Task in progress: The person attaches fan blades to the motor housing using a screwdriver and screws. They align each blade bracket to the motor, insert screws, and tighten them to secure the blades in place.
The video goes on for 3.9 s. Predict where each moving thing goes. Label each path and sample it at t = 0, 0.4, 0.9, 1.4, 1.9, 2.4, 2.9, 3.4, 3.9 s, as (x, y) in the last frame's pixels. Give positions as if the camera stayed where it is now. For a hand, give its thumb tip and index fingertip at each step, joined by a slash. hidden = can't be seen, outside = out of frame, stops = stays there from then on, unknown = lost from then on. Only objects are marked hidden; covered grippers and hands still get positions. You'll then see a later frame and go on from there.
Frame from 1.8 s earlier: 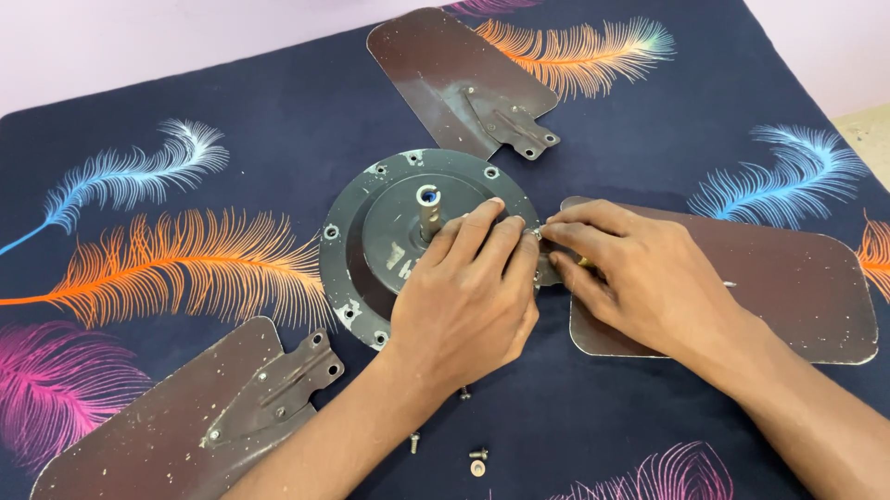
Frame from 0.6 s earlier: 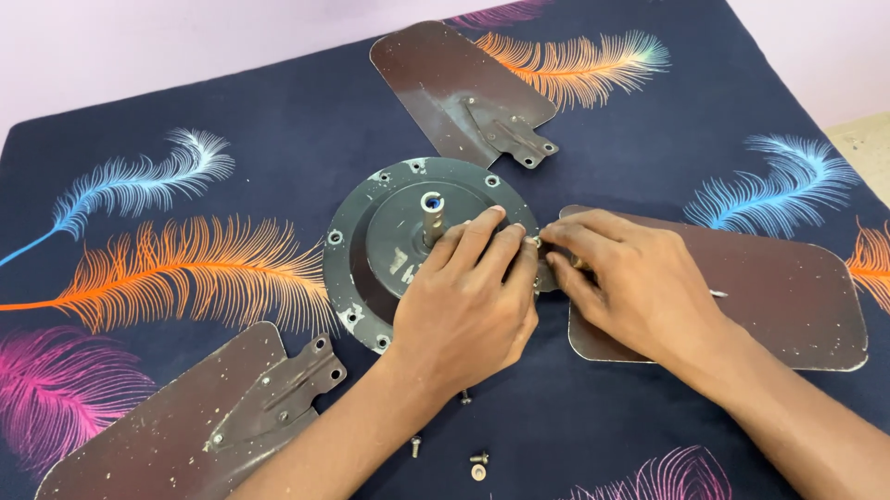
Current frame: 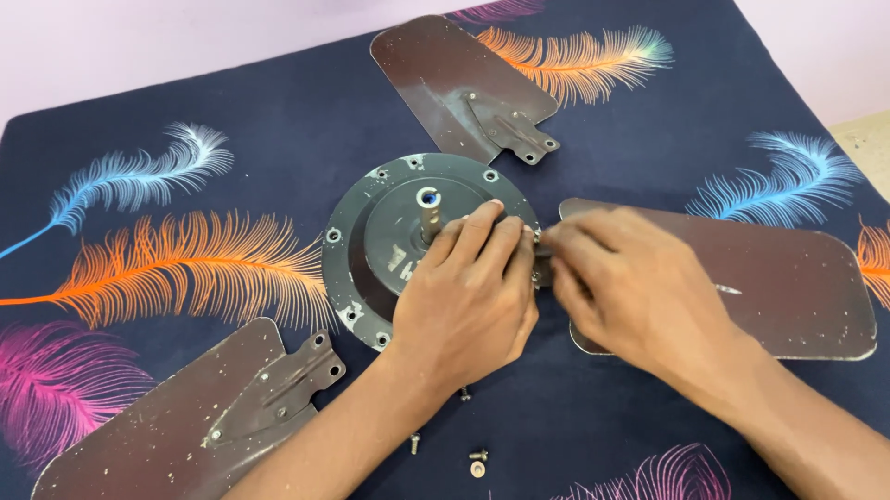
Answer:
yellow-handled screwdriver: (599, 243) (617, 218) (603, 221) (593, 213) (592, 208) (591, 210) (596, 207) (593, 218) (586, 216)
right hand: (560, 267)/(552, 229) (620, 218)/(637, 176) (603, 212)/(617, 163) (599, 201)/(600, 148) (584, 201)/(595, 142) (582, 203)/(595, 146) (595, 203)/(608, 141) (579, 209)/(591, 154) (582, 207)/(590, 147)

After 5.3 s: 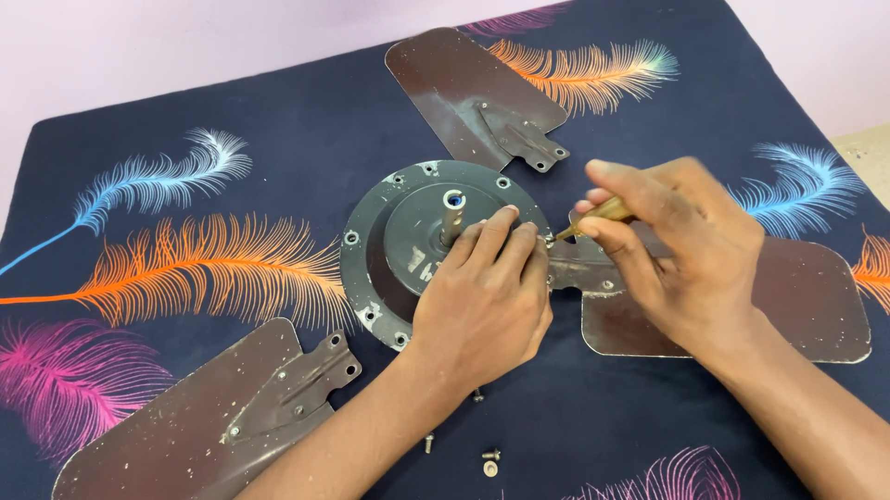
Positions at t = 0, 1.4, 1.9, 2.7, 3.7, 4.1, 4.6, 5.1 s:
yellow-handled screwdriver: (601, 215) (590, 219) (602, 205) (594, 211) (581, 206) stops
right hand: (582, 213)/(595, 158) (579, 224)/(577, 163) (599, 207)/(614, 140) (584, 210)/(583, 156) (574, 209)/(573, 156) (568, 204)/(578, 144) (568, 223)/(576, 158) (569, 210)/(575, 146)

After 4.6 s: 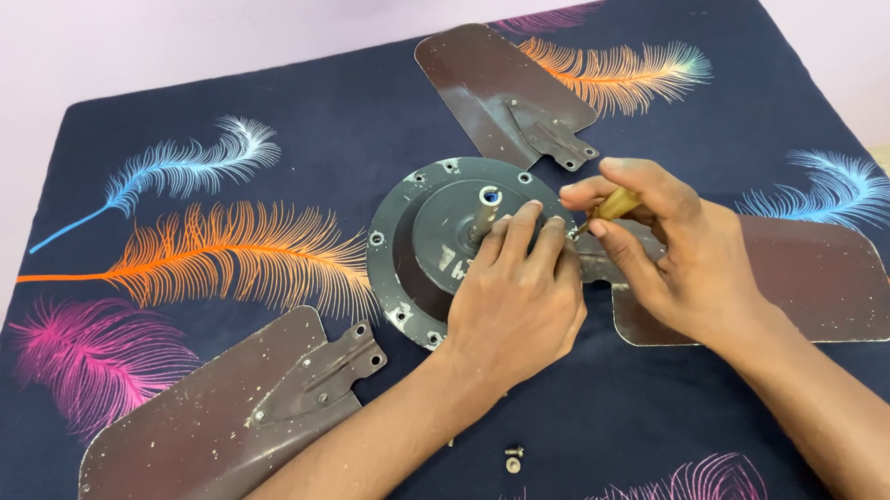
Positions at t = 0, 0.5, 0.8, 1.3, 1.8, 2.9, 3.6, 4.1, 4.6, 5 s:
yellow-handled screwdriver: (610, 208) (608, 203) (622, 212) (577, 301) (570, 307) (563, 320) (564, 342) (528, 387) (489, 336) (501, 321)
paint-speckled brown fan blade: (228, 412) (228, 412) (228, 412) (228, 412) (250, 406) (287, 402) (281, 399) (287, 394) (296, 395) (299, 394)
small silver screw: (451, 442) (451, 442) (451, 442) (451, 442) (451, 442) (451, 442) (451, 442) (435, 400) (421, 360) (409, 327)
left hand: (575, 286)/(560, 242) (573, 286)/(558, 242) (572, 284)/(563, 246) (408, 331)/(403, 310) (389, 360)/(371, 306) (428, 344)/(408, 296) (425, 353)/(409, 302) (426, 349)/(407, 300) (426, 342)/(408, 298) (428, 342)/(409, 295)
right hand: (597, 224)/(611, 158) (597, 210)/(611, 145) (609, 217)/(649, 162) (548, 317)/(530, 307) (522, 352)/(473, 333) (496, 367)/(456, 336) (484, 386)/(478, 369) (462, 441)/(455, 415) (469, 336)/(443, 313) (450, 337)/(433, 312)

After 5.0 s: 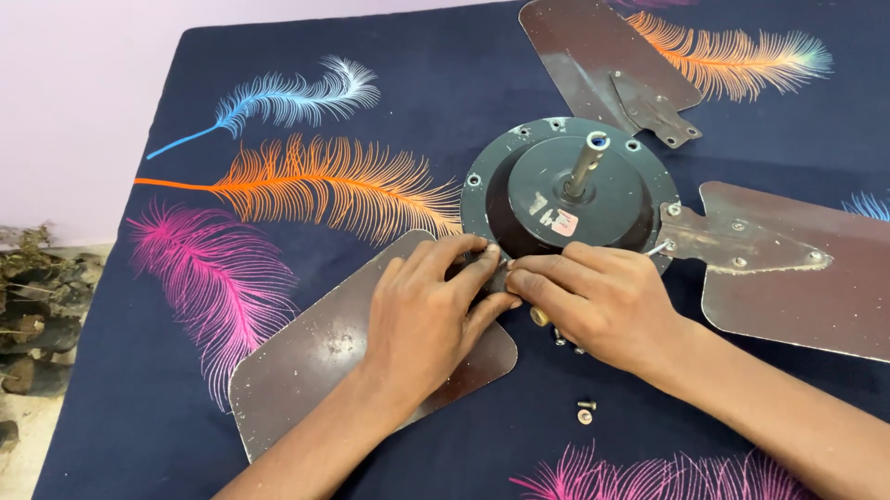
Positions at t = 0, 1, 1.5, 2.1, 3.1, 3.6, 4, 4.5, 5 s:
yellow-handled screwdriver: (591, 289) (583, 302) (580, 310) stops
left hand: (509, 302)/(495, 254) (502, 289)/(501, 273) (496, 286)/(494, 264) (496, 285)/(495, 271) (486, 287)/(510, 255) (498, 283)/(512, 244) (488, 276)/(503, 222) (488, 280)/(504, 243) (486, 279)/(501, 245)

